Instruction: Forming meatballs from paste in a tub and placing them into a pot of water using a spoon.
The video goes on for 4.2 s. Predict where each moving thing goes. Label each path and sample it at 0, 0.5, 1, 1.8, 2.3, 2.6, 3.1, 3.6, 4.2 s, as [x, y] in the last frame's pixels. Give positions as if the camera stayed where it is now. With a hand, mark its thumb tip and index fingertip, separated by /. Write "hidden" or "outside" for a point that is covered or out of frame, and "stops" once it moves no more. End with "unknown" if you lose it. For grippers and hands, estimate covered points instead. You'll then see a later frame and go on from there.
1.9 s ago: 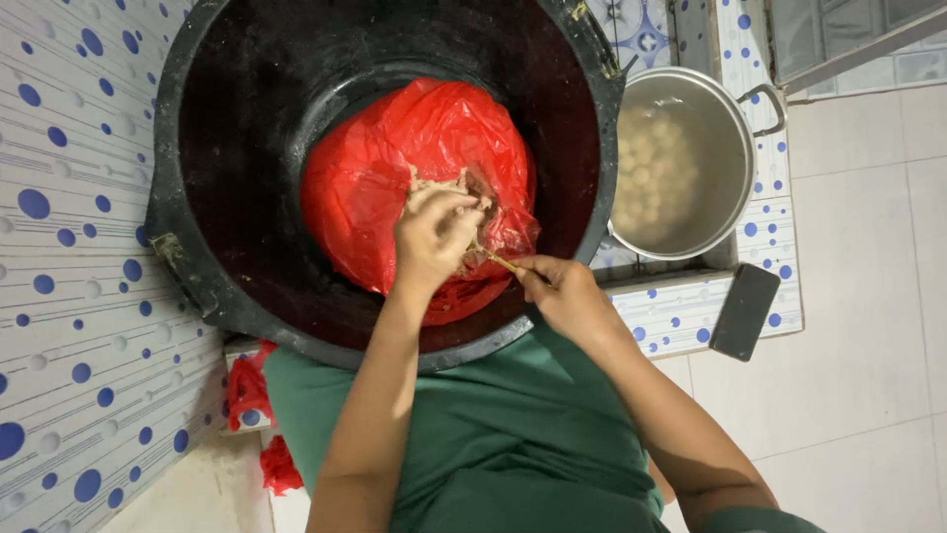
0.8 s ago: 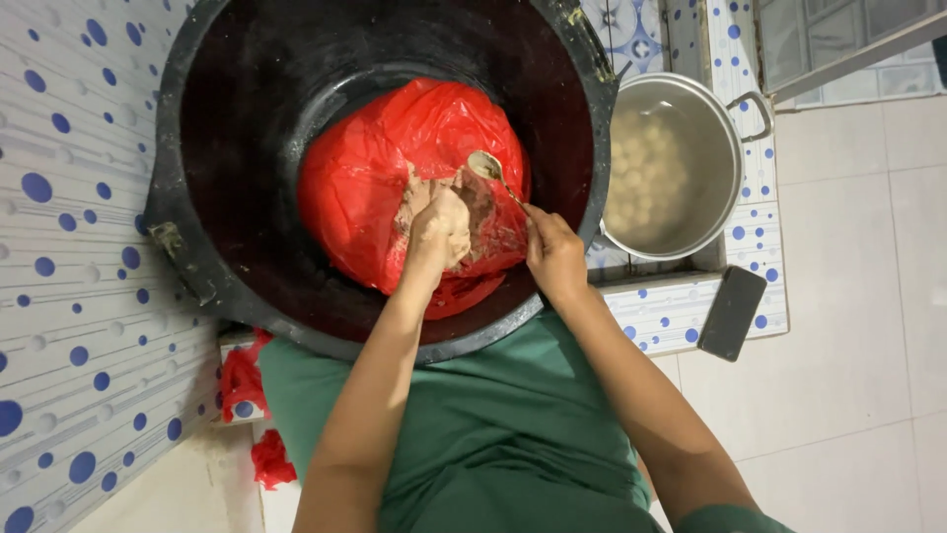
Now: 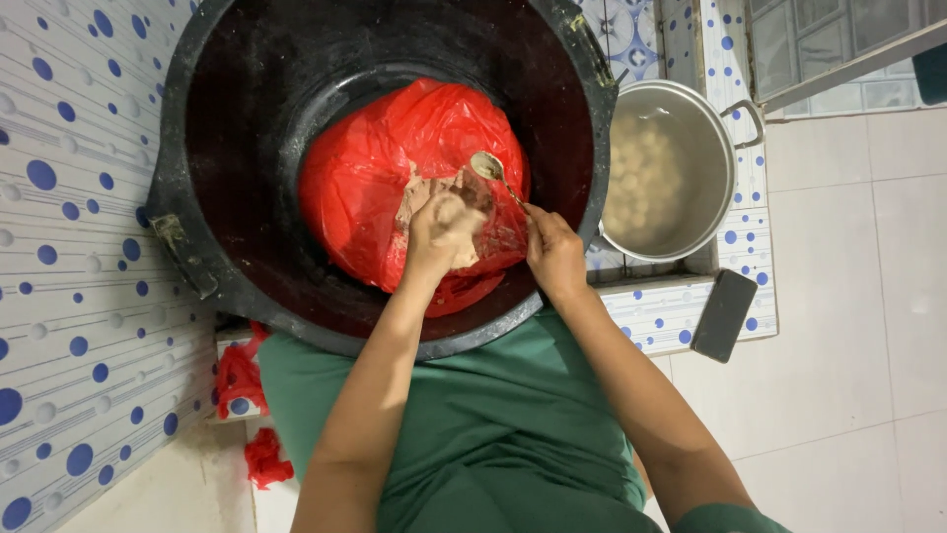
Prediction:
gold metal spoon: [500, 178] [501, 178] [500, 178] [500, 177] [496, 178] [505, 178] [482, 209] [476, 231] [661, 169]
beige meatball: [447, 210] [451, 218] hidden hidden [449, 209] [451, 216] [447, 219] [459, 228] [650, 154]
left hand: [478, 210]/[463, 212] [493, 220]/[476, 222] [496, 224]/[482, 207] [493, 215]/[482, 217] [500, 226]/[468, 228] [479, 212]/[472, 210] [486, 230]/[474, 219] [460, 237]/[457, 231] [458, 226]/[455, 227]
right hand: [532, 219]/[525, 206] [532, 219]/[525, 207] [531, 218]/[523, 207] [530, 217]/[524, 205] [530, 216]/[521, 206] [543, 218]/[532, 207] [531, 253]/[517, 238] [515, 264]/[503, 256] [684, 208]/[682, 202]

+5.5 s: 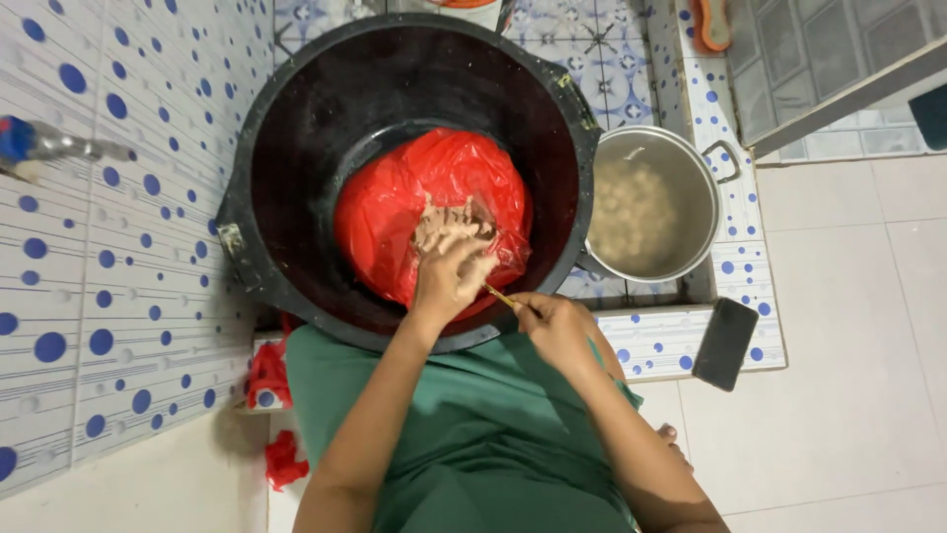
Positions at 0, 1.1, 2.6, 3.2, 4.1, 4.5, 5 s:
gold metal spoon: [496, 293] [488, 219] [486, 221] [486, 220] [489, 227] [475, 261] [516, 265]
beige meatball: hidden hidden [445, 265] [445, 264] [449, 263] [444, 259] [493, 247]
left hand: [486, 259]/[489, 243] [428, 227]/[431, 227] [473, 262]/[466, 274] [474, 266]/[464, 269] [482, 264]/[468, 260] [476, 261]/[467, 269] [455, 267]/[456, 266]
right hand: [513, 310]/[509, 307] [515, 252]/[507, 239] [512, 250]/[505, 238] [512, 249]/[505, 236] [533, 264]/[522, 253] [519, 296]/[509, 284] [556, 289]/[545, 294]

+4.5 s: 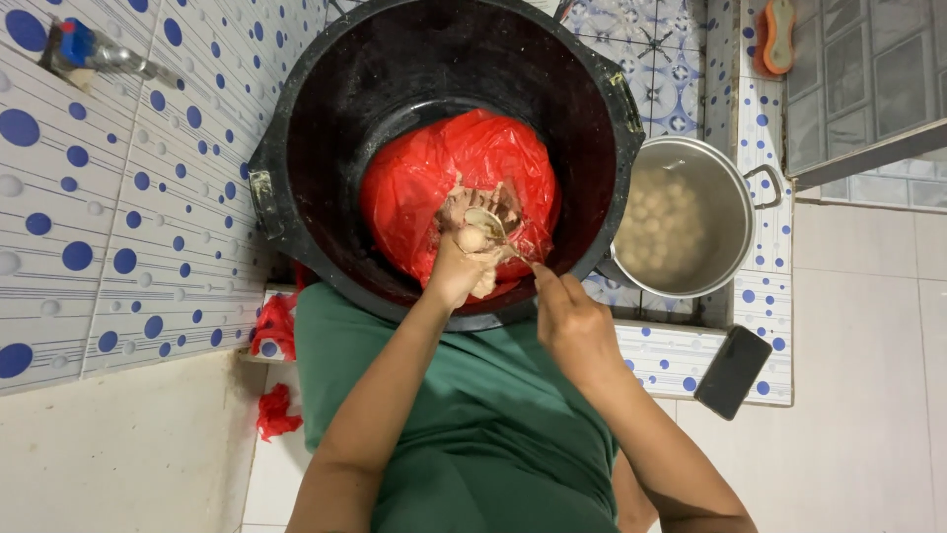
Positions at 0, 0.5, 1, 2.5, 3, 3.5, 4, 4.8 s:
gold metal spoon: [506, 243] [543, 255] [661, 238] [531, 287] [525, 210] stops
beige meatball: [471, 238] [524, 233] [648, 228] hidden hidden hidden hidden hidden
left hand: [503, 246]/[492, 252] [479, 249]/[479, 248] [479, 248]/[475, 254] [428, 229]/[423, 228] [499, 260]/[477, 263] [519, 263]/[507, 255] [482, 231]/[495, 266] [492, 242]/[495, 258]
right hand: [545, 285]/[537, 271] [580, 285]/[568, 289] [675, 261]/[673, 256] [568, 315]/[559, 306] [548, 238]/[544, 226] stops

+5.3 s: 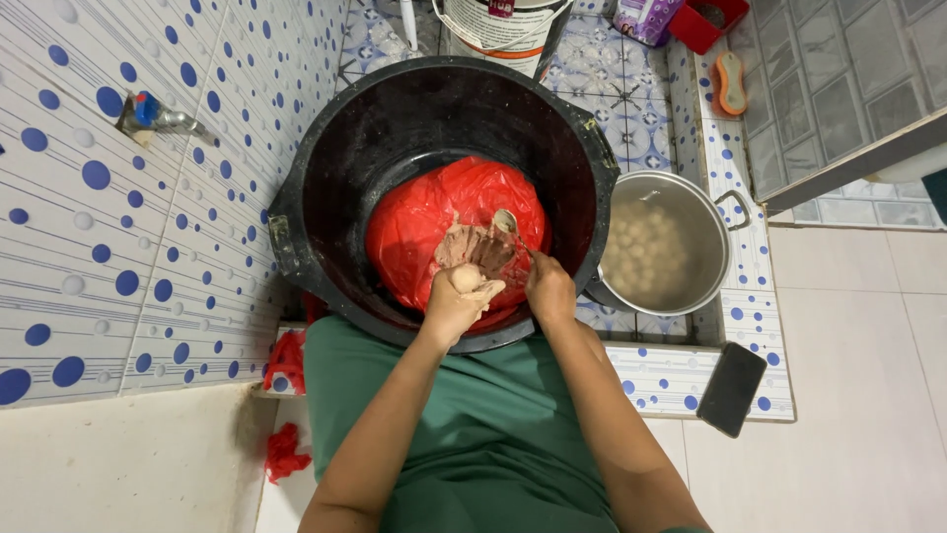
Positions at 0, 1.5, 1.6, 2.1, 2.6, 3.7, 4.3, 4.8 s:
gold metal spoon: [515, 235] [497, 266] [495, 270] [484, 281] [637, 255] [506, 319] [492, 320] [485, 308]
beige meatball: [466, 277] [465, 282] [467, 282] [464, 279] [621, 232] hidden hidden hidden
left hand: [498, 284]/[488, 288] [498, 290]/[490, 280] [501, 291]/[486, 289] [484, 289]/[480, 284] [480, 286]/[473, 287] [500, 284]/[494, 273] [419, 243]/[445, 268] [438, 262]/[458, 278]
right hand: [535, 264]/[532, 254] [541, 308]/[528, 293] [542, 313]/[529, 301] [513, 315]/[507, 307] [659, 282]/[652, 292] [543, 334]/[533, 331] [532, 356]/[520, 341] [525, 334]/[509, 324]

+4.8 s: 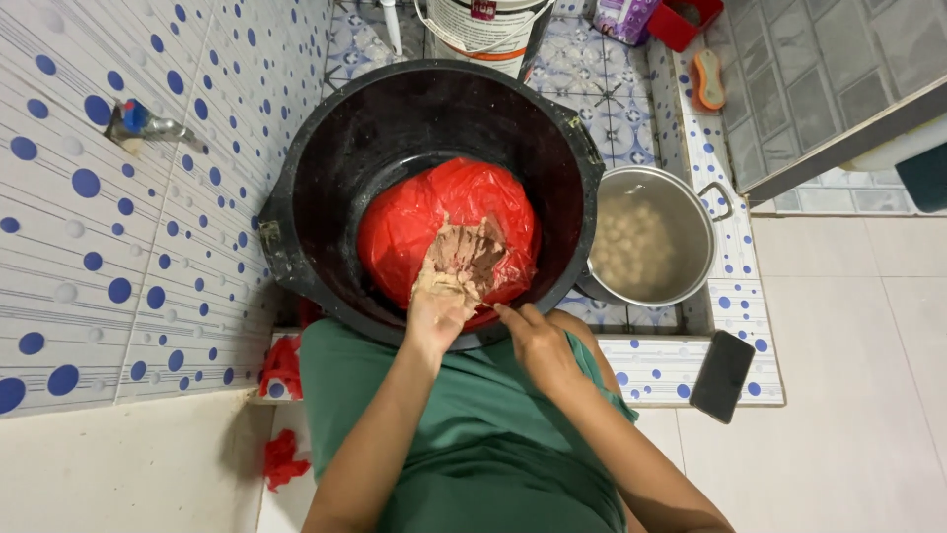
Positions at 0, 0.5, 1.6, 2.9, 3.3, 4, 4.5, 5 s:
gold metal spoon: [473, 299] [512, 217] [505, 218] [504, 218] [504, 217] [505, 217] [506, 247] [489, 266]
beige meatball: hidden [448, 274] [464, 272] [465, 276] [466, 271] [467, 264] [465, 271] [462, 273]
left hand: [426, 256]/[446, 272] [482, 271]/[469, 267] [499, 277]/[487, 282] [498, 282]/[485, 284] [482, 260]/[485, 272] [494, 268]/[485, 274] [501, 277]/[485, 263] [496, 278]/[484, 276]
right hand: [513, 323]/[498, 313] [541, 247]/[534, 238] [529, 243]/[524, 236] [528, 244]/[523, 237] [528, 244]/[523, 237] [528, 242]/[522, 235] [548, 287]/[537, 274] [530, 303]/[517, 293]

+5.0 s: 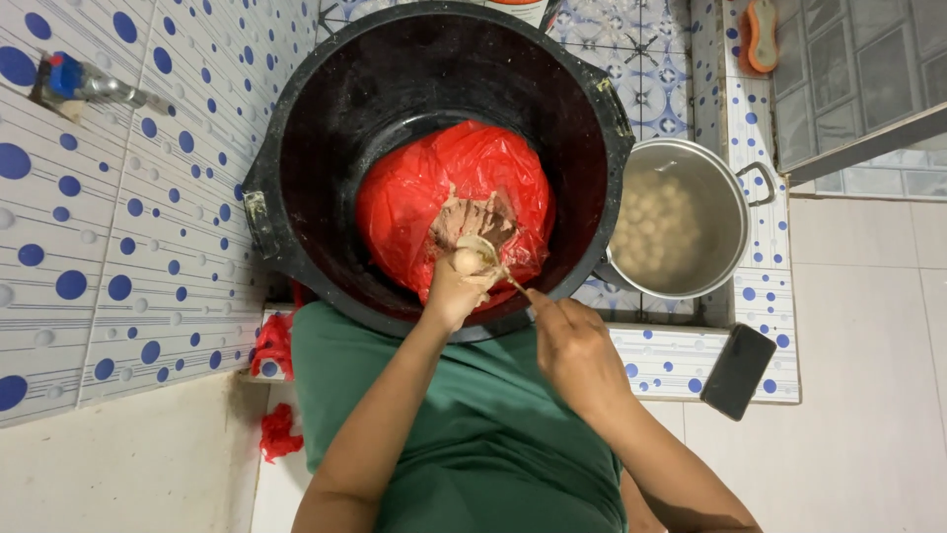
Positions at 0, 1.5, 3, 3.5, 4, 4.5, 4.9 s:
gold metal spoon: [499, 266] [667, 220] [534, 185] [532, 186] [533, 194] [530, 209] [528, 222]
handful of beige meat paste: hidden hidden hidden [506, 267] [481, 233] [445, 235] [461, 235]
left hand: [505, 268]/[491, 264] [476, 260]/[463, 260] [525, 249]/[510, 251] [533, 271]/[523, 260] [500, 244]/[484, 206] [438, 218]/[422, 173] [470, 220]/[468, 205]
right hand: [543, 311]/[529, 299] [688, 260]/[685, 250] [559, 221]/[552, 212] [557, 220]/[551, 212] [558, 227]/[553, 220] [544, 266]/[536, 268] [566, 257]/[556, 244]

